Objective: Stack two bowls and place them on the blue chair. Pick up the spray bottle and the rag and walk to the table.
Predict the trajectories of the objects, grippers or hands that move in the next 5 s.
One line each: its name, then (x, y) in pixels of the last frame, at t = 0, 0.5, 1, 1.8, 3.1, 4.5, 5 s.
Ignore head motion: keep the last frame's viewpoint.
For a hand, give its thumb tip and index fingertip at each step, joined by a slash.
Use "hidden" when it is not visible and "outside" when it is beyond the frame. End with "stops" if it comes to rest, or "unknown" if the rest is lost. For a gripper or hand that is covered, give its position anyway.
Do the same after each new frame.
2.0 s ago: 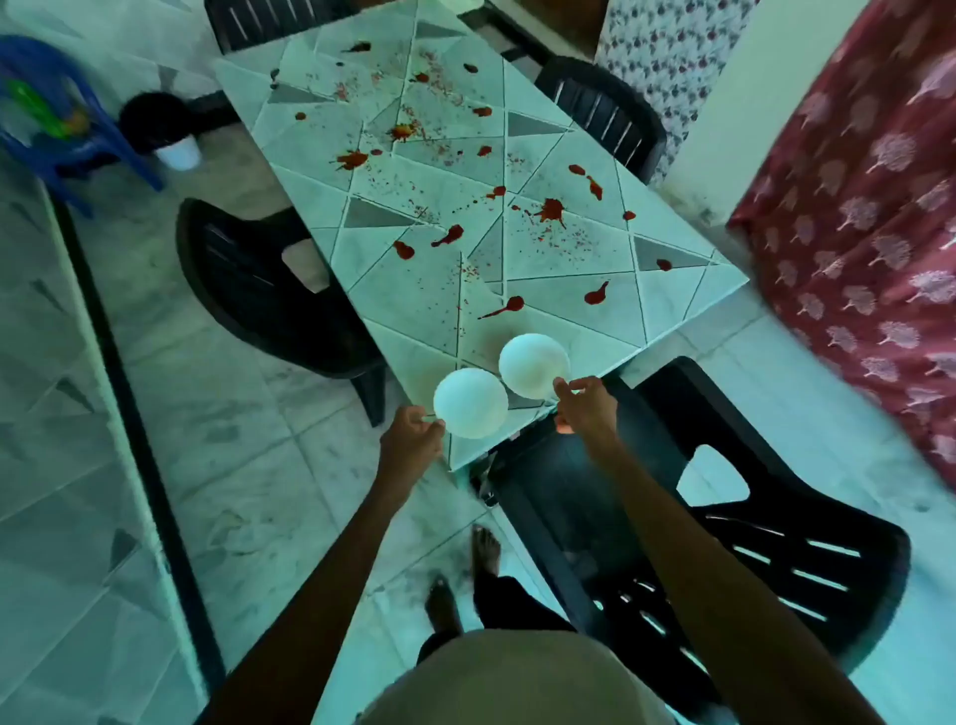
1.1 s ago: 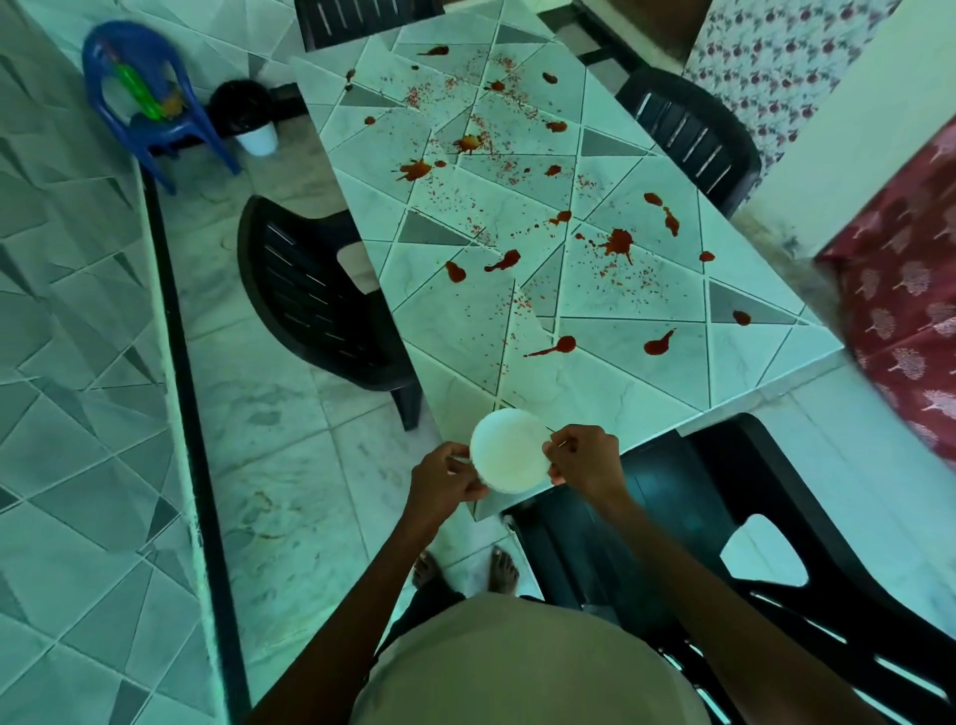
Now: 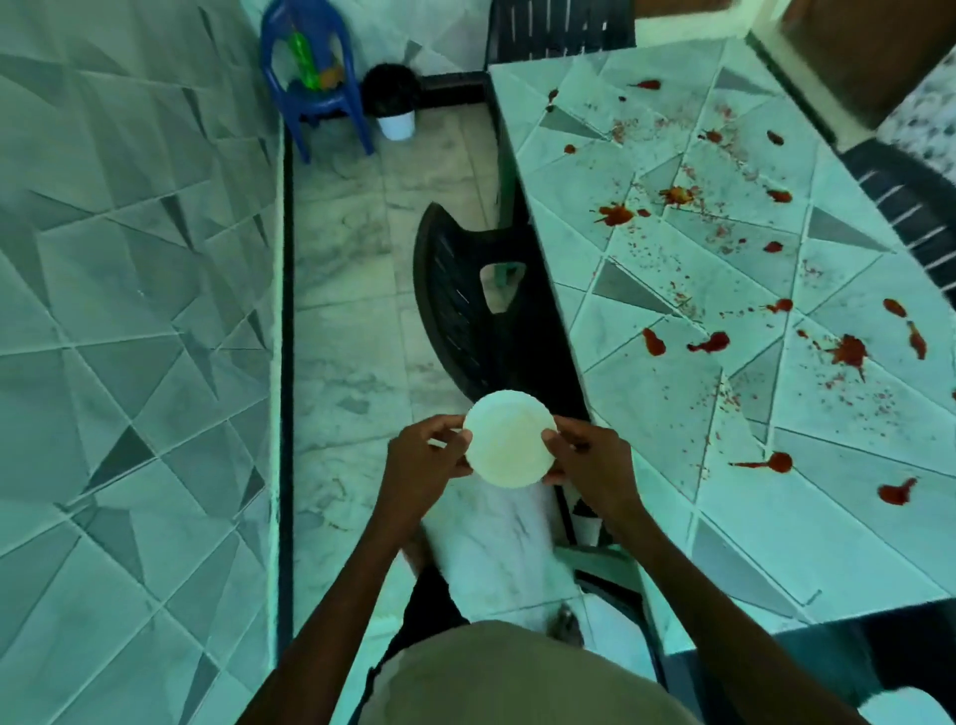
white bowl: (509, 438) (316, 292) (271, 133) outside (295, 78) stops
left hand: (462, 436)/(462, 425) (268, 285)/(275, 278) (234, 122)/(238, 120) outside (281, 79)/(284, 77) (307, 34)/(296, 24) (303, 24)/(293, 18)
right hand: (549, 436)/(548, 419) (351, 286)/(357, 281) (299, 131)/(302, 125) outside (307, 80)/(304, 77) (332, 79)/(345, 75) (320, 58)/(326, 62)

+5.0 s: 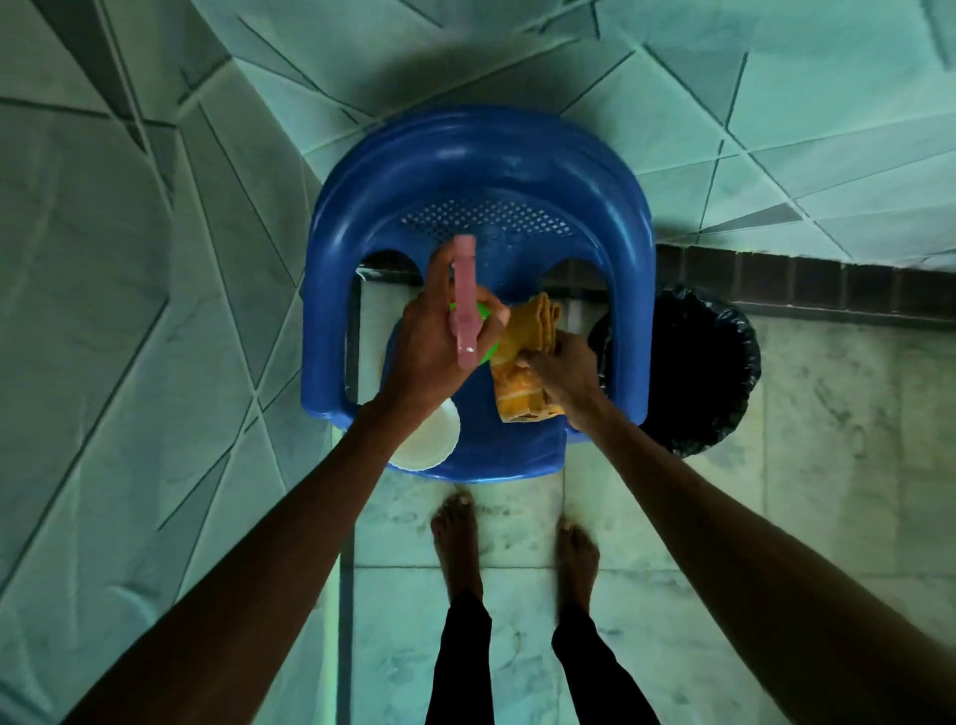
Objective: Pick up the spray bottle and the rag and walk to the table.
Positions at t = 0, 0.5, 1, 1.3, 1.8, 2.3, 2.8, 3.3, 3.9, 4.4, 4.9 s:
green spray bottle with pink trigger: (474, 321) (756, 522) hidden hidden hidden hidden hidden hidden hidden hidden hidden
folded orange rag: (526, 362) outside hidden hidden hidden hidden hidden hidden hidden hidden hidden
right hand: (517, 358)/(528, 351) outside unknown

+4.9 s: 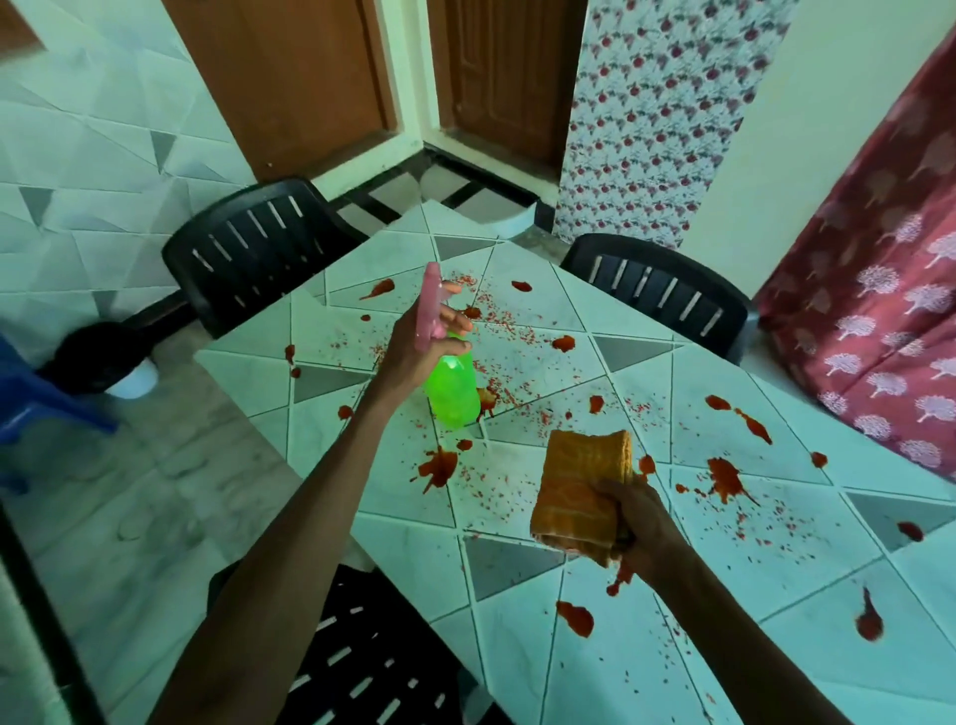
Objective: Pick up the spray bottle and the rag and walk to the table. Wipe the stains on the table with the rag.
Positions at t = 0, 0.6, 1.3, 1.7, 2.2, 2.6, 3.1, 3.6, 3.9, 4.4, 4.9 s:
green spray bottle with pink trigger: (447, 371) (418, 338) (410, 331) (438, 362) stops
folded orange rag: (581, 493) (531, 457) (546, 463) (664, 546) outside outside outside (793, 485) (933, 525) (727, 475) (940, 600)
left hand: (474, 346)/(464, 279) (437, 312)/(439, 262) (412, 333)/(375, 311) (571, 458)/(567, 449) (784, 596)/(769, 540) (821, 589)/(824, 524) (796, 568)/(820, 506) (750, 525)/(737, 467) (732, 502)/(711, 435) (690, 515)/(674, 446) (719, 537)/(716, 474)
right hand: (590, 477)/(596, 467) (533, 446)/(539, 436) (553, 453)/(561, 441) (677, 534)/(680, 517) outside outside outside (807, 511)/(798, 479) (928, 504)/(933, 507) (737, 484)/(733, 465) outside/(952, 575)

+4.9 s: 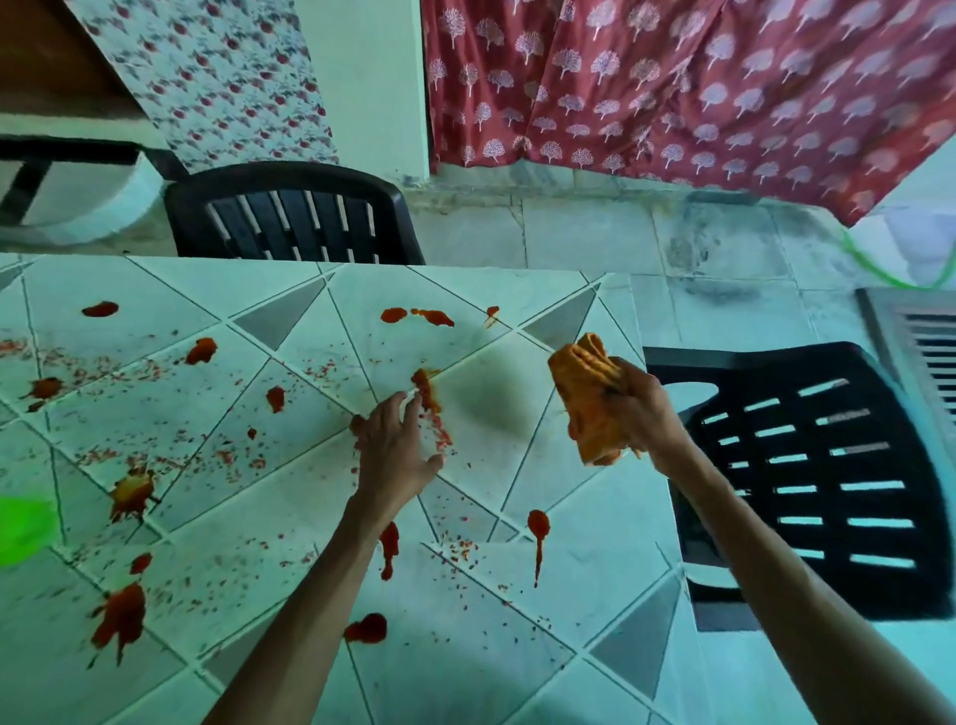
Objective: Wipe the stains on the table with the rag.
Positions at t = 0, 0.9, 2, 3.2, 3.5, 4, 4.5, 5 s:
folded orange rag: (590, 399) (495, 480) (491, 596) (484, 626) (466, 567) (332, 492) (507, 449) (315, 452)
left hand: (447, 452)/(416, 395) (445, 516)/(412, 452) (397, 619)/(365, 570) (328, 659)/(293, 597) (297, 566)/(278, 517) (294, 540)/(275, 489) (323, 483)/(293, 438) (307, 487)/(281, 444)
right hand: (603, 395)/(590, 371) (517, 484)/(497, 459) (504, 592)/(492, 569) (491, 618)/(491, 589) (473, 553)/(470, 542) (337, 484)/(326, 471) (511, 439)/(508, 435) (315, 450)/(307, 435)

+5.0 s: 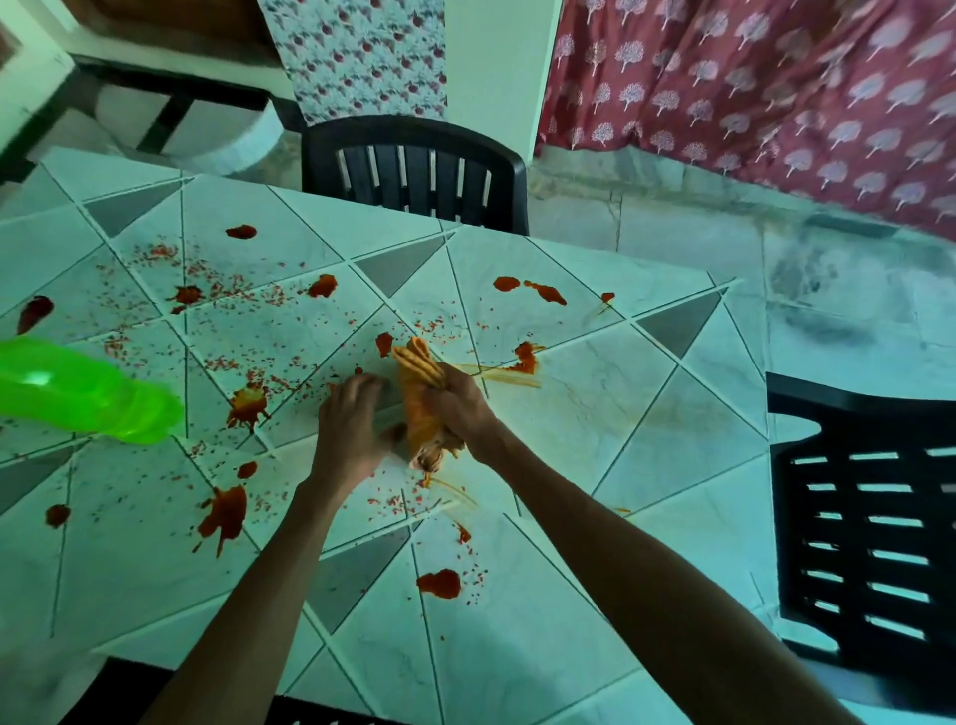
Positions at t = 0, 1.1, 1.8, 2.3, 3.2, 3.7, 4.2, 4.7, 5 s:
folded orange rag: (423, 401) (401, 377) (434, 290) (396, 363) (412, 330) (410, 300) (343, 325) (403, 379) (488, 414)
left hand: (401, 434)/(384, 388) (367, 405)/(354, 375) (355, 392)/(333, 362) (349, 412)/(327, 379) (355, 402)/(338, 370) (335, 390)/(313, 359) (326, 409)/(302, 378) (337, 463)/(309, 425) (348, 486)/(319, 445)
right hand: (425, 398)/(416, 383) (398, 368)/(396, 358) (419, 271)/(424, 272) (404, 347)/(398, 342) (393, 320)/(385, 308) (420, 280)/(413, 273) (350, 322)/(327, 311) (417, 371)/(400, 354) (491, 401)/(483, 383)

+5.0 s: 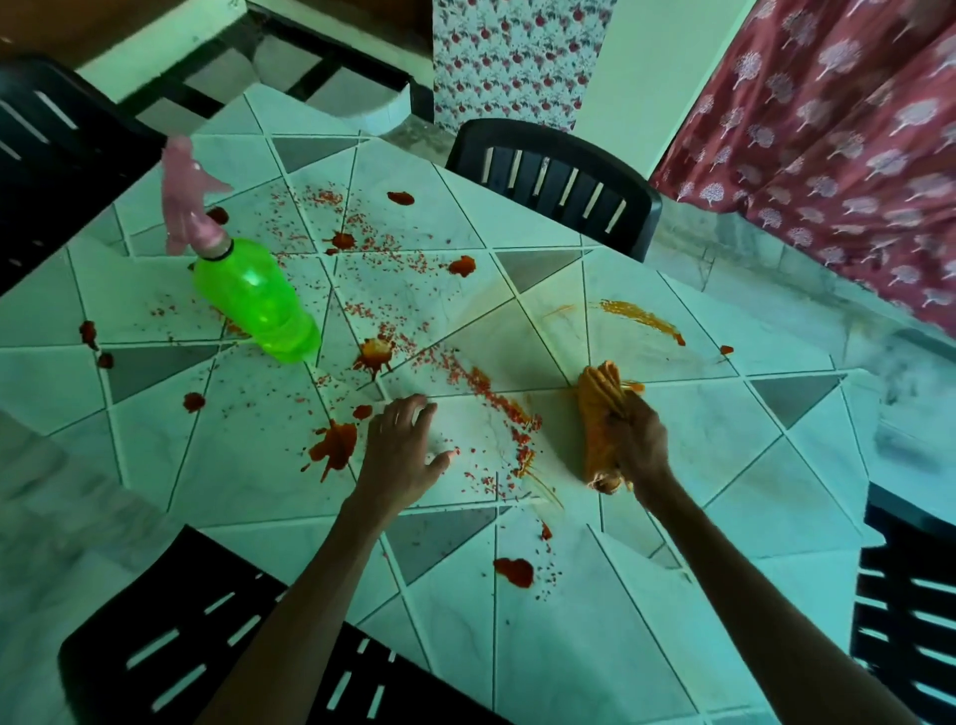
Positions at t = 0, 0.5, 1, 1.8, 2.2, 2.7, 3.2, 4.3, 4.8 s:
folded orange rag: (602, 426) (460, 375) (646, 552) (448, 500) (546, 643) (416, 545) (359, 542) (368, 507) (459, 443)
left hand: (452, 454)/(432, 409) (436, 466)/(422, 425) (429, 530)/(419, 485) (367, 564)/(360, 521) (343, 573)/(344, 521) (306, 522)/(326, 500) (270, 474)/(283, 418) (255, 488)/(303, 395) (263, 470)/(300, 404)
right hand: (610, 415)/(604, 396) (466, 367)/(460, 348) (654, 545)/(650, 542) (450, 496)/(449, 475) (552, 639)/(555, 615) (422, 534)/(429, 521) (356, 542)/(387, 519) (377, 505)/(388, 494) (457, 426)/(470, 430)

